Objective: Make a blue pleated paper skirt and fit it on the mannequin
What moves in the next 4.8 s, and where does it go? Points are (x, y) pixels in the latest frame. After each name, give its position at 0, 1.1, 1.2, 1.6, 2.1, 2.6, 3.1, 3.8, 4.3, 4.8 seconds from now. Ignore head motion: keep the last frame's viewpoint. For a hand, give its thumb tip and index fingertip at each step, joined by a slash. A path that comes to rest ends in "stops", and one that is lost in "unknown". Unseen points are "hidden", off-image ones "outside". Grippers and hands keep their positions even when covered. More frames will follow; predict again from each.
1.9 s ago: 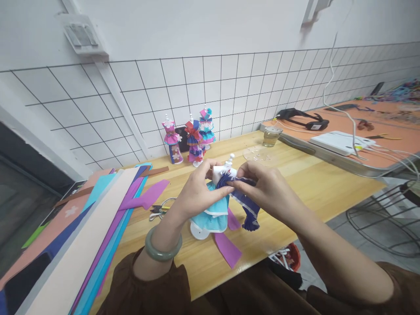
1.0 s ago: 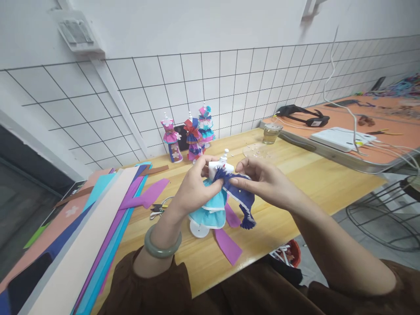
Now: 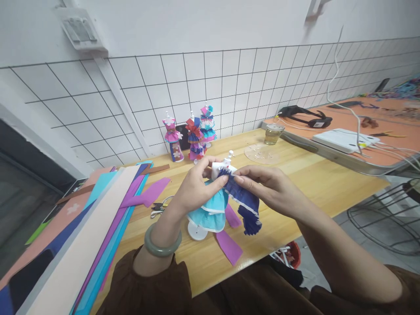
white mini mannequin with turquoise tiered skirt: (211, 202) (213, 207) (213, 207) (213, 210) (212, 208) (212, 208) (211, 210) stops
left hand: (227, 178)/(224, 165) (232, 182)/(231, 158) (233, 183)/(231, 158) (236, 192)/(232, 158) (230, 188)/(228, 156) (230, 188)/(227, 156) (231, 184)/(229, 158) (233, 187)/(232, 159) (238, 200)/(233, 157) (236, 197)/(233, 159)
right hand: (238, 181)/(231, 185) (238, 185)/(235, 173) (238, 185)/(236, 173) (239, 186)/(239, 174) (241, 188)/(238, 174) (241, 195)/(241, 198) (242, 195)/(238, 197) (243, 194)/(238, 195) (246, 194)/(243, 194) (246, 192)/(243, 195)

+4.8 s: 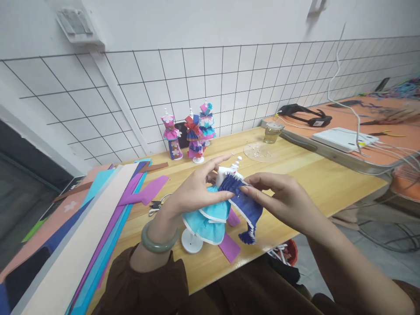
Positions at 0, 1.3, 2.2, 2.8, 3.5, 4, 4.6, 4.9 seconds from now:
right hand: (244, 190)/(241, 193) (243, 186)/(242, 187) (246, 200)/(243, 202) (244, 196)/(239, 198) (245, 193)/(243, 199) (246, 191)/(244, 194) (245, 191)/(242, 198) (244, 195)/(242, 198)

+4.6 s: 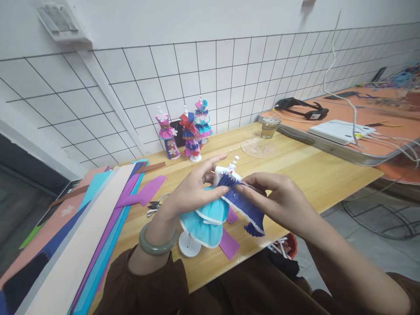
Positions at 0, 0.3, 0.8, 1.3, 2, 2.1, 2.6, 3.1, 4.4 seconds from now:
white mini mannequin with turquoise tiered skirt: (209, 210) (209, 211) (210, 211) (209, 210) (207, 209) (208, 208) (202, 201) (195, 177) (200, 176)
dark blue pleated paper strip with white trim: (244, 201) (244, 201) (242, 197) (242, 197) (238, 195) (237, 196) (228, 185) (207, 164) (214, 162)
left hand: (230, 190)/(228, 156) (229, 191)/(228, 156) (229, 190)/(229, 157) (229, 189)/(230, 158) (229, 192)/(228, 155) (227, 189)/(227, 155) (218, 183)/(215, 147) (199, 165)/(184, 137) (202, 160)/(200, 150)
right hand: (241, 189)/(239, 196) (241, 192)/(239, 196) (241, 192)/(239, 195) (239, 190)/(241, 193) (235, 185)/(237, 180) (235, 185)/(237, 180) (221, 174)/(222, 163) (198, 157)/(196, 152) (208, 159)/(210, 164)

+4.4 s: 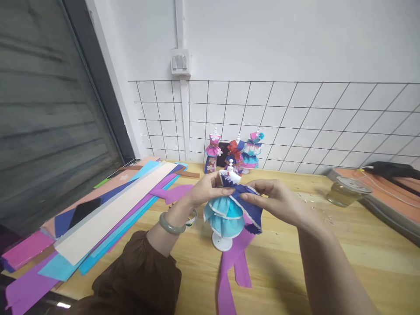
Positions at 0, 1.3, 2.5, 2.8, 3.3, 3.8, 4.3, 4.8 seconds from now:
dark blue pleated paper strip with white trim: (248, 200) (251, 200) (256, 202) (258, 205) (255, 205) (255, 205) (256, 207) (256, 210)
left hand: (235, 192)/(237, 180) (236, 187)/(239, 183) (244, 195)/(244, 185) (242, 195)/(241, 182) (241, 196)/(242, 184) (241, 193)/(241, 186) (242, 196)/(243, 188) (245, 201)/(245, 187)
right hand: (242, 195)/(242, 201) (245, 192)/(248, 200) (247, 189)/(255, 201) (250, 194)/(253, 201) (255, 200)/(254, 206) (254, 200)/(249, 202) (253, 197)/(251, 203) (250, 198)/(253, 199)

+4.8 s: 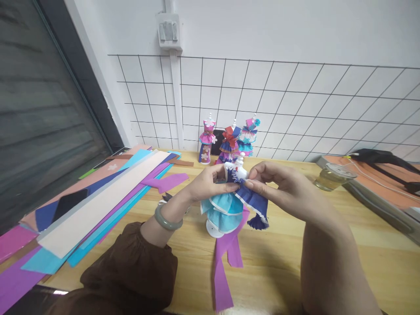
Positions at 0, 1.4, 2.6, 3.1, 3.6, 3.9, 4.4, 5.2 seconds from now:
dark blue pleated paper strip with white trim: (252, 197) (259, 199) (265, 197) (270, 204) (265, 199) (265, 202) (266, 200) (257, 191)
left hand: (240, 189)/(241, 174) (242, 185)/(235, 164) (240, 181)/(226, 177) (240, 181)/(226, 177) (238, 180)/(226, 178) (238, 180)/(226, 178) (239, 181)/(227, 178) (241, 186)/(230, 180)
right hand: (247, 185)/(249, 186) (249, 177)/(245, 172) (251, 185)/(246, 166) (252, 186)/(250, 190) (246, 184)/(248, 189) (246, 189)/(248, 194) (247, 187)/(251, 195) (246, 184)/(256, 183)

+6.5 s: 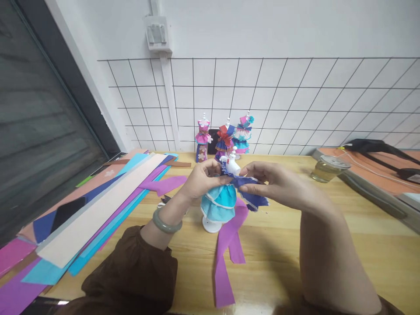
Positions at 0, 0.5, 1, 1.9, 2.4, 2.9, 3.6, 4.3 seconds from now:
left hand: (232, 180)/(222, 175) (231, 179)/(221, 174) (231, 176)/(219, 175) (234, 174)/(220, 176) (234, 176)/(222, 177) (238, 185)/(225, 176) stops
right hand: (242, 187)/(242, 182) (242, 181)/(241, 187) (241, 183)/(243, 192) (241, 189)/(236, 187) (242, 180)/(248, 185) (241, 182)/(248, 186) unknown

